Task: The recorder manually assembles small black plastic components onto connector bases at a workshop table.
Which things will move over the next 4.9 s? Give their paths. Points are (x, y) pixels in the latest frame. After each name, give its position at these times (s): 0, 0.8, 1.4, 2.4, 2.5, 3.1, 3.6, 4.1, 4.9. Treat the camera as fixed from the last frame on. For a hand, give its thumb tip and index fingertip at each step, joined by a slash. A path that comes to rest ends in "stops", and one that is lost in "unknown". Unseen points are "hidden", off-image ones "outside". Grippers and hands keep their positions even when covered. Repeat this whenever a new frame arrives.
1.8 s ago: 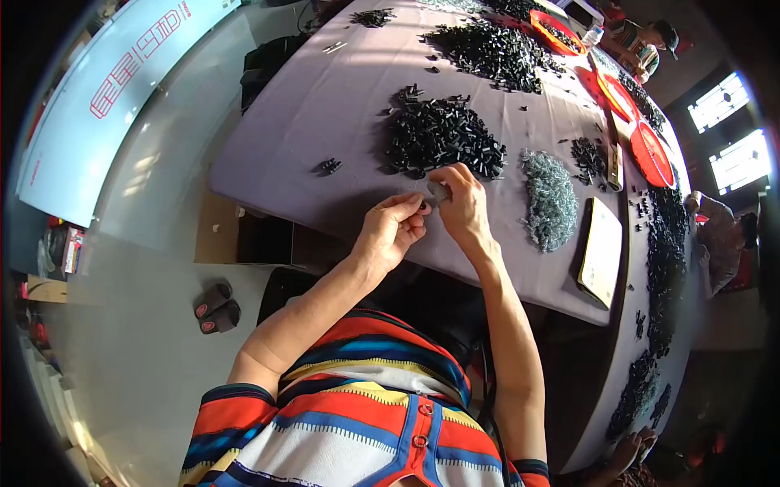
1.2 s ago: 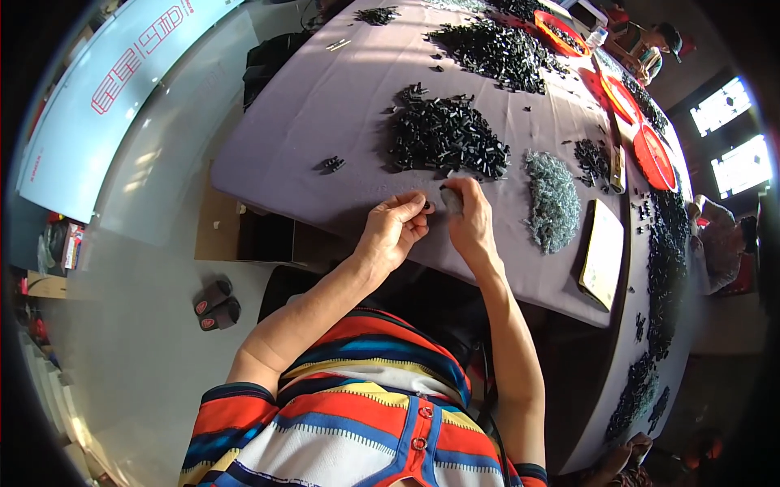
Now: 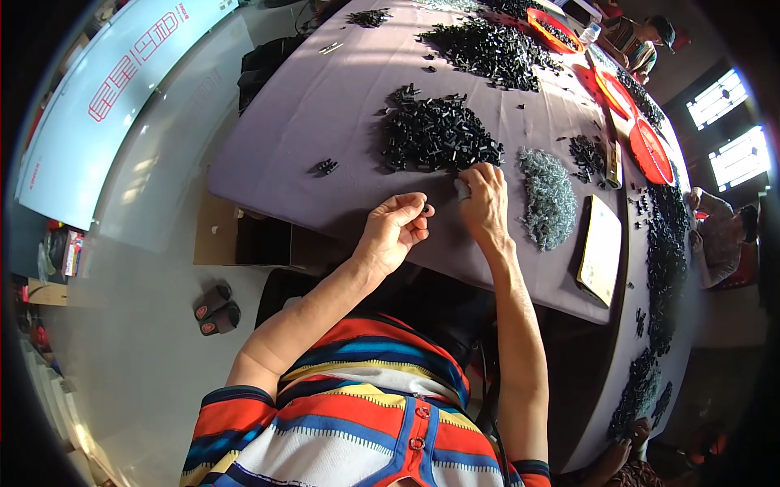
small black plastic clip: (425, 209) (427, 211) (427, 211) (434, 218) (433, 219) (436, 219) (437, 218) (435, 224) (444, 238)
left hand: (417, 202)/(421, 198) (418, 204)/(422, 200) (419, 202)/(423, 199) (425, 211)/(431, 204) (425, 212)/(432, 205) (430, 217)/(436, 207) (434, 218)/(438, 207) (431, 220)/(432, 207) (439, 231)/(440, 214)
right hand: (466, 184)/(464, 174) (458, 191)/(442, 172) (450, 187)/(445, 174) (449, 250)/(444, 231) (451, 250)/(445, 230) (454, 253)/(446, 230) (455, 246)/(445, 227) (439, 244)/(453, 222) (431, 252)/(442, 227)

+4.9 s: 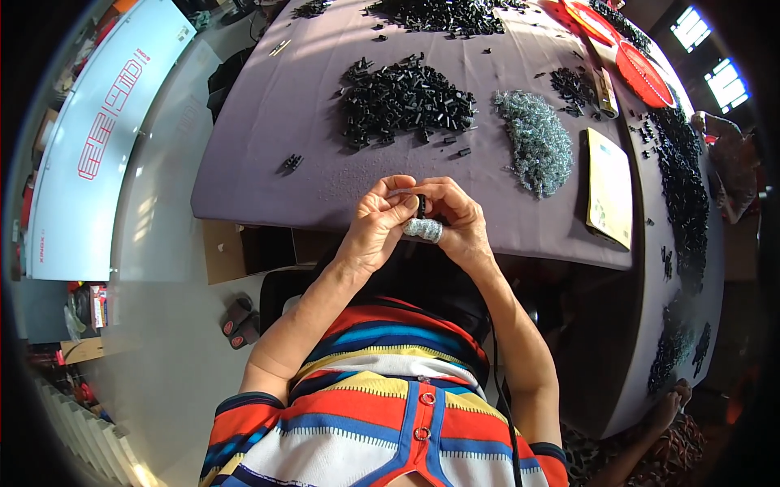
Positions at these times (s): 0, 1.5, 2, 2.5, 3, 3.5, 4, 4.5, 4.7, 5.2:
small black plastic clip: (420, 206) (423, 207) (424, 208) (426, 205) (352, 177) (294, 157) (294, 157) hidden hidden hidden
left hand: (413, 200)/(412, 181) (413, 203)/(411, 184) (415, 202)/(412, 184) (414, 201)/(414, 185) (390, 177)/(384, 168) (299, 158)/(296, 149) (303, 158)/(297, 143) (378, 158)/(379, 155) (444, 158)/(445, 152) (455, 163)/(457, 158)
right hand: (410, 224)/(415, 195) (412, 224)/(414, 199) (411, 225)/(416, 201) (411, 222)/(419, 200) (416, 221)/(421, 181) (429, 209)/(429, 189) (519, 175)/(511, 163) (490, 184)/(486, 169) stops

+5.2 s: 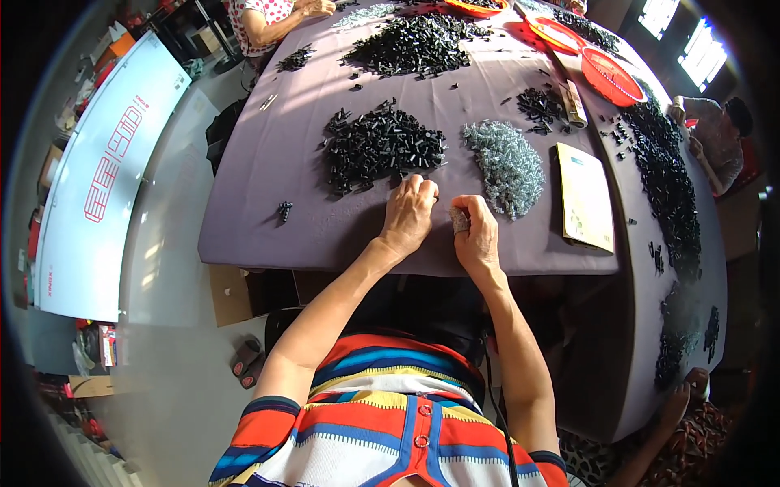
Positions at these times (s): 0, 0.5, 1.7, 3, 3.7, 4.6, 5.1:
small black plastic clip: (435, 198) (428, 201) (415, 223) (408, 231) (401, 227) stops
left hand: (431, 199)/(433, 193) (429, 206)/(432, 191) (415, 219)/(421, 212) (404, 227)/(406, 223) (393, 220)/(398, 215) stops
right hand: (461, 218)/(458, 204) (459, 221)/(456, 205) (428, 236)/(422, 221) (418, 243)/(417, 231) (428, 230)/(421, 217) (407, 172)/(412, 171) (428, 168)/(422, 161)

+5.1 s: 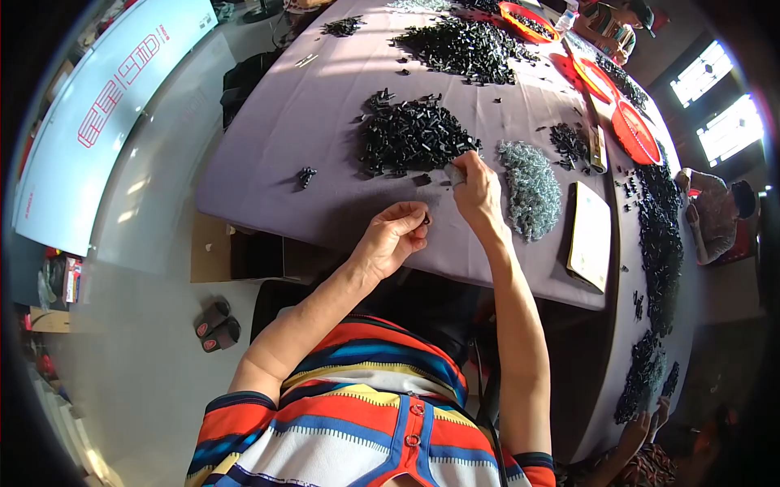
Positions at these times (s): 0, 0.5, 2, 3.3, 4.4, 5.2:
small black plastic clip: (427, 220) (426, 216) (433, 223) (434, 236) stops
left hand: (419, 211)/(421, 209) (418, 209)/(422, 205) (423, 220)/(426, 210) (430, 230)/(429, 213) stops
right hand: (461, 172)/(457, 163) (453, 230)/(451, 217) (435, 241)/(439, 234) (421, 250)/(429, 223) (435, 255)/(436, 227) (431, 254)/(434, 225)

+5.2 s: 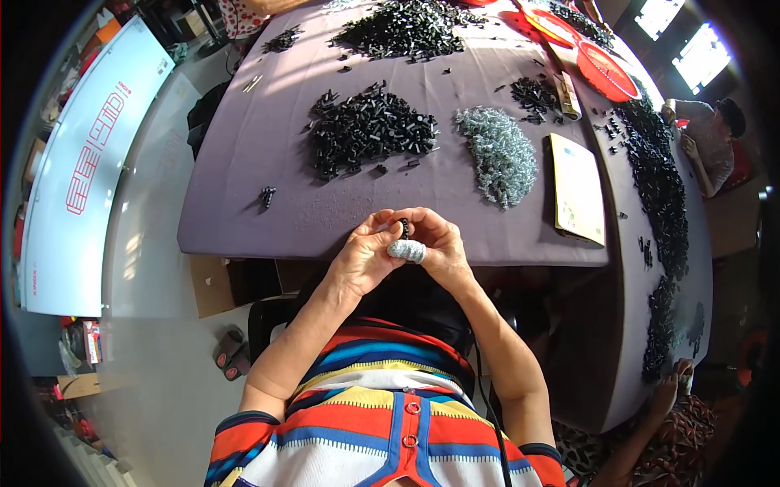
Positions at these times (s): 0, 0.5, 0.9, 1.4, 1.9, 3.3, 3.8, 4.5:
small black plastic clip: (405, 228) (406, 227) (407, 229) (407, 227) (410, 224) (407, 228) (406, 225) (382, 215)
left hand: (395, 226)/(391, 212) (396, 225)/(395, 211) (395, 225)/(395, 211) (395, 229)/(395, 212) (396, 228)/(397, 208) (394, 229)/(396, 210) (396, 225)/(401, 211) (374, 216)/(380, 201)
right hand: (397, 244)/(395, 215) (399, 247)/(396, 213) (398, 246)/(398, 217) (396, 244)/(397, 219) (397, 237)/(400, 217) (395, 246)/(399, 218) (469, 217)/(474, 207) (475, 193)/(466, 212)

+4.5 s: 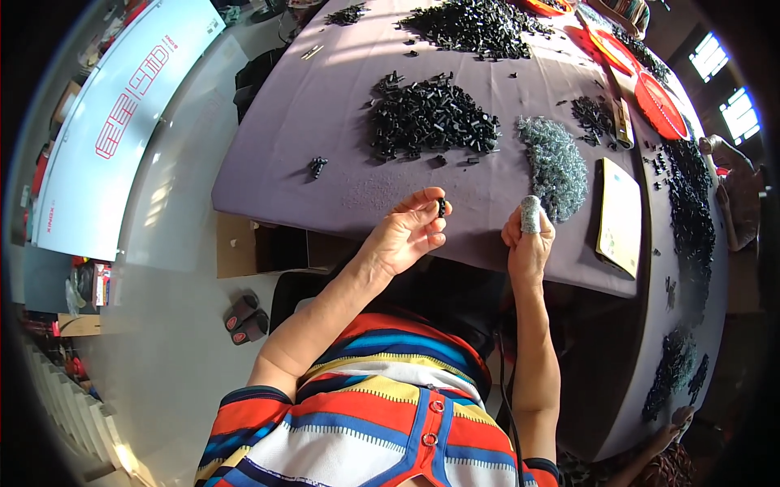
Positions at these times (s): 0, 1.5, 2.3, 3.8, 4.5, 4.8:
left hand: (433, 206)/(442, 193) (324, 159)/(324, 151) (324, 160)/(324, 152) (443, 167)/(444, 167) (443, 174)/(449, 173) (467, 184)/(473, 183)
right hand: (533, 204)/(521, 221) (550, 221)/(545, 202) (550, 209)/(543, 198) (495, 221)/(491, 202) (492, 221)/(489, 204) (482, 219)/(485, 204)

